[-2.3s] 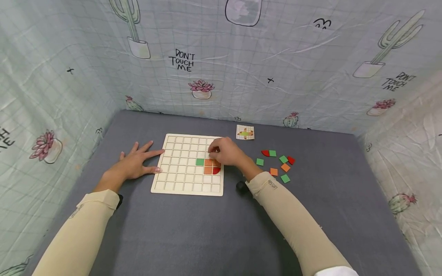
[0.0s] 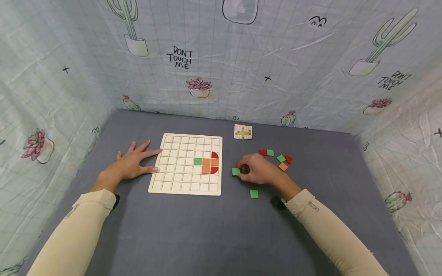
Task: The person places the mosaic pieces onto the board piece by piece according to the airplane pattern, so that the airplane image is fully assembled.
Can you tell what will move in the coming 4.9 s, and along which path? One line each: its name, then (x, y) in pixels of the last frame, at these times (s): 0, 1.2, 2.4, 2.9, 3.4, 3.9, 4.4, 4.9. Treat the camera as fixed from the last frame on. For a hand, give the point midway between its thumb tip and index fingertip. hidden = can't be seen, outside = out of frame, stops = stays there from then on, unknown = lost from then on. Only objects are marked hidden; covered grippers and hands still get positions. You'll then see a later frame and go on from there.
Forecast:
green square tile: (235, 172) (217, 171) (204, 171) (201, 170) (199, 171) stops
right hand: (237, 174) (218, 174) (207, 174) (204, 173) (204, 173) (203, 173) (200, 173) (199, 173)

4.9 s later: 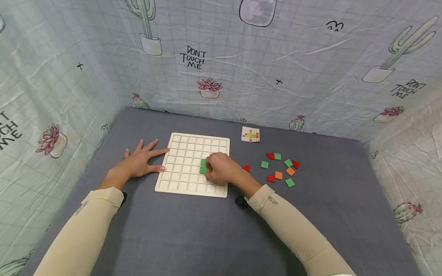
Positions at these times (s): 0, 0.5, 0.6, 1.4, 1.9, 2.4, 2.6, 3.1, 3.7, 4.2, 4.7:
green square tile: (264, 165) (264, 165) (264, 165) (264, 165) (265, 164) (265, 163) (265, 164) (264, 165) (257, 165) (249, 165) (241, 166)
right hand: (207, 173) (204, 172) (204, 172) (217, 166) (248, 162) (265, 166) (265, 167) (265, 168) (257, 168) (249, 169) (241, 169)

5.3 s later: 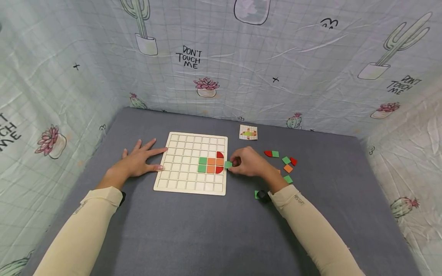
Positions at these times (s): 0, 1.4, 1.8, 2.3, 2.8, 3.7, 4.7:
green square tile: (228, 165) (211, 164) (208, 163) (203, 162) (198, 161) stops
right hand: (229, 168) (212, 168) (207, 167) (203, 165) (198, 165) (195, 164) (213, 151)

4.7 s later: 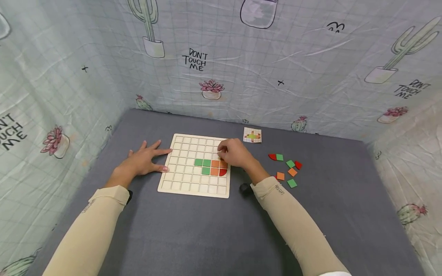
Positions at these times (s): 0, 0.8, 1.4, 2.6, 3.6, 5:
green square tile: hidden (263, 197) (262, 198) (251, 190) (231, 183) (206, 171)
right hand: (217, 153) (261, 164) (262, 196) (253, 195) (233, 187) (207, 175)

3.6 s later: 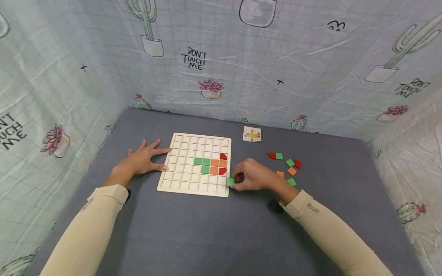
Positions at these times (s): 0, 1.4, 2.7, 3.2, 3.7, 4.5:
green square tile: (230, 182) (205, 170) (196, 168) stops
right hand: (232, 186) (206, 174) (197, 172) (196, 172) (195, 171) (235, 155)

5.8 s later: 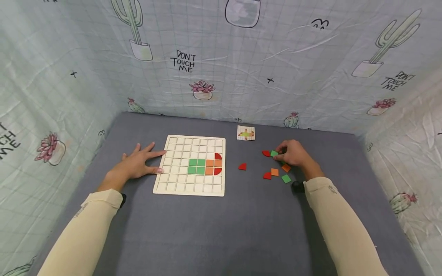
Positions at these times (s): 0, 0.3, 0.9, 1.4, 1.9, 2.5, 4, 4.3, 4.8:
green square tile: (274, 154) (272, 154) (258, 152) (243, 154) (228, 157) (213, 159) (192, 160) (188, 161) (184, 160)
right hand: (274, 156) (272, 156) (258, 155) (243, 158) (227, 159) (212, 161) (191, 162) (186, 163) (183, 162)

